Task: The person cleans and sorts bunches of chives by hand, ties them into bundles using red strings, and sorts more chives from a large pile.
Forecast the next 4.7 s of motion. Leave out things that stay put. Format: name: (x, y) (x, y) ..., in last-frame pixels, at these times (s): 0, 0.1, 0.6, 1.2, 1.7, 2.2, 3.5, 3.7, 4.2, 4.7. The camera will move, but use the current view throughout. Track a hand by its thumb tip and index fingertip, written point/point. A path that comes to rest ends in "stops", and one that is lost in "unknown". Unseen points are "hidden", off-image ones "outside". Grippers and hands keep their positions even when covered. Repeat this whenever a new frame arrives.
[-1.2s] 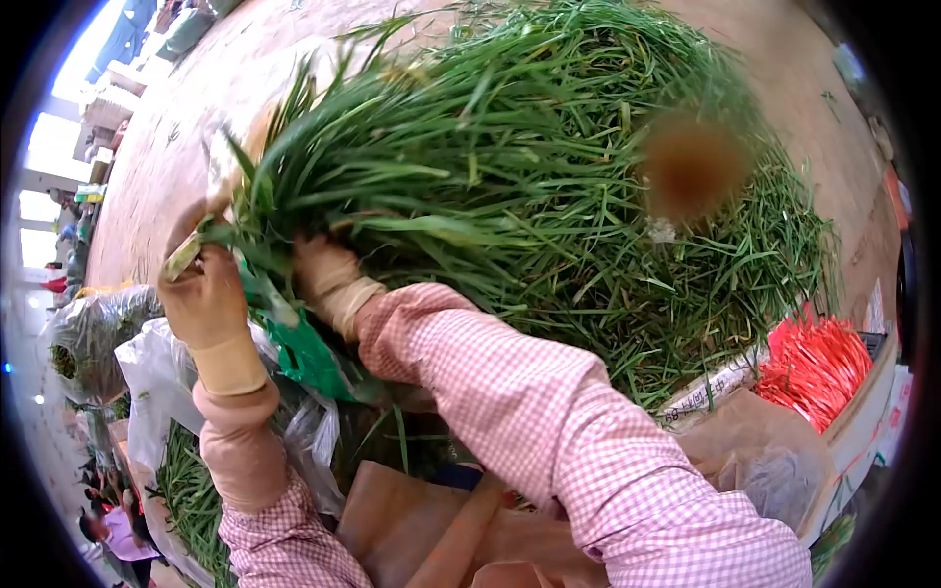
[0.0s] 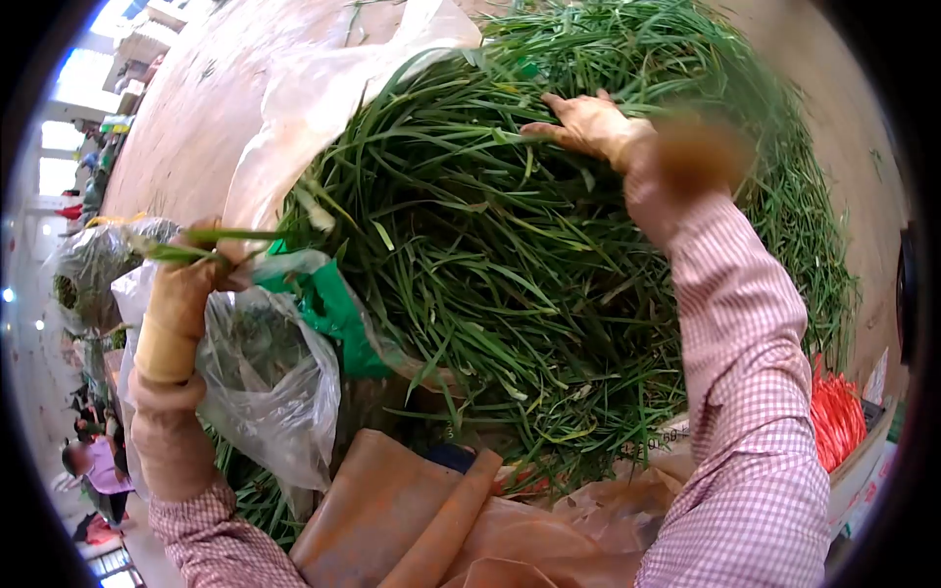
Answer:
translucent plastic sheet with green tape: (301, 125) (294, 125) (324, 163) (302, 205) (331, 95) (240, 159) (340, 45) stops
heap of loose chive leaves: (463, 206) (451, 204) (436, 199) (404, 173) (437, 191) (401, 195) stops
left hand: (228, 255)/(236, 238) (232, 237)/(239, 226) (337, 76)/(317, 57) (139, 141)/(156, 106) (217, 187)/(221, 157) (144, 101)/(154, 103) (242, 476)/(194, 419) (244, 507)/(186, 460) (294, 526)/(246, 469) (297, 515)/(251, 460)
right hand: (521, 130)/(544, 92) (529, 163)/(554, 110) (498, 271)/(513, 242) (374, 77)/(398, 68) (491, 183)/(507, 150) (521, 318)/(522, 285) (326, 549)/(286, 539) (337, 526)/(296, 521) (350, 518)/(340, 512) (362, 503)/(344, 497)

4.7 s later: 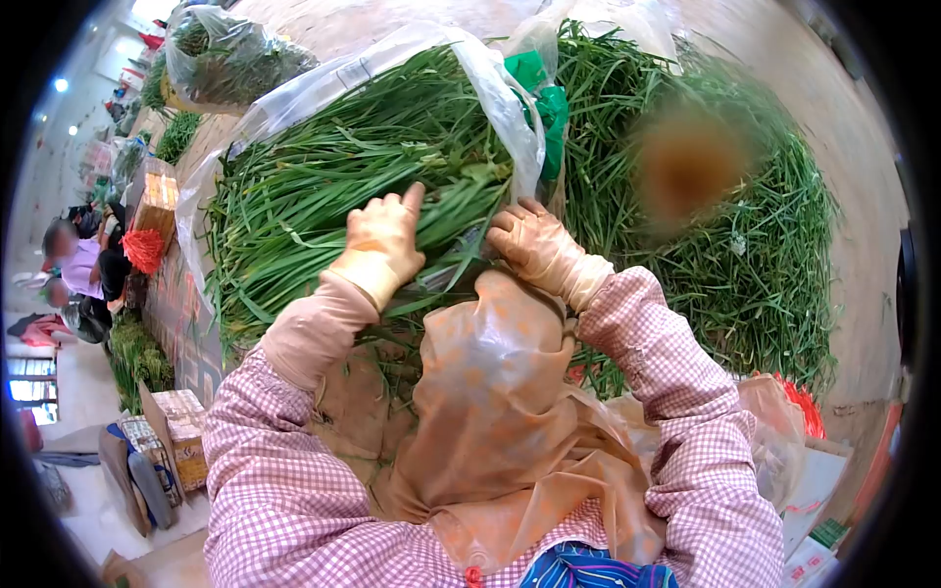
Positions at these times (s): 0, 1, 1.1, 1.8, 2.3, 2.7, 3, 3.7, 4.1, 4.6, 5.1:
bunch of long chives: (419, 228) (410, 193) (410, 197) (352, 215) (371, 239) (532, 182) (652, 218) (716, 318) (725, 250) (761, 277) (716, 381)
left hand: (413, 262)/(412, 189) (386, 248)/(358, 169) (385, 252)/(360, 178) (404, 295)/(330, 222) (338, 279)/(293, 207) (354, 268)/(344, 234) (351, 260)/(343, 228) (412, 270)/(413, 223) (591, 310)/(628, 266) (535, 229)/(525, 235) (709, 331)/(670, 330)
right hand: (507, 256)/(496, 243) (391, 211)/(408, 154) (388, 220)/(411, 150) (314, 226)/(324, 177) (384, 151)/(397, 125) (752, 133)/(724, 109) (826, 250)/(815, 219) (864, 364)/(860, 340) (873, 324)/(866, 287) (864, 351)/(859, 324) (834, 339)/(821, 288)

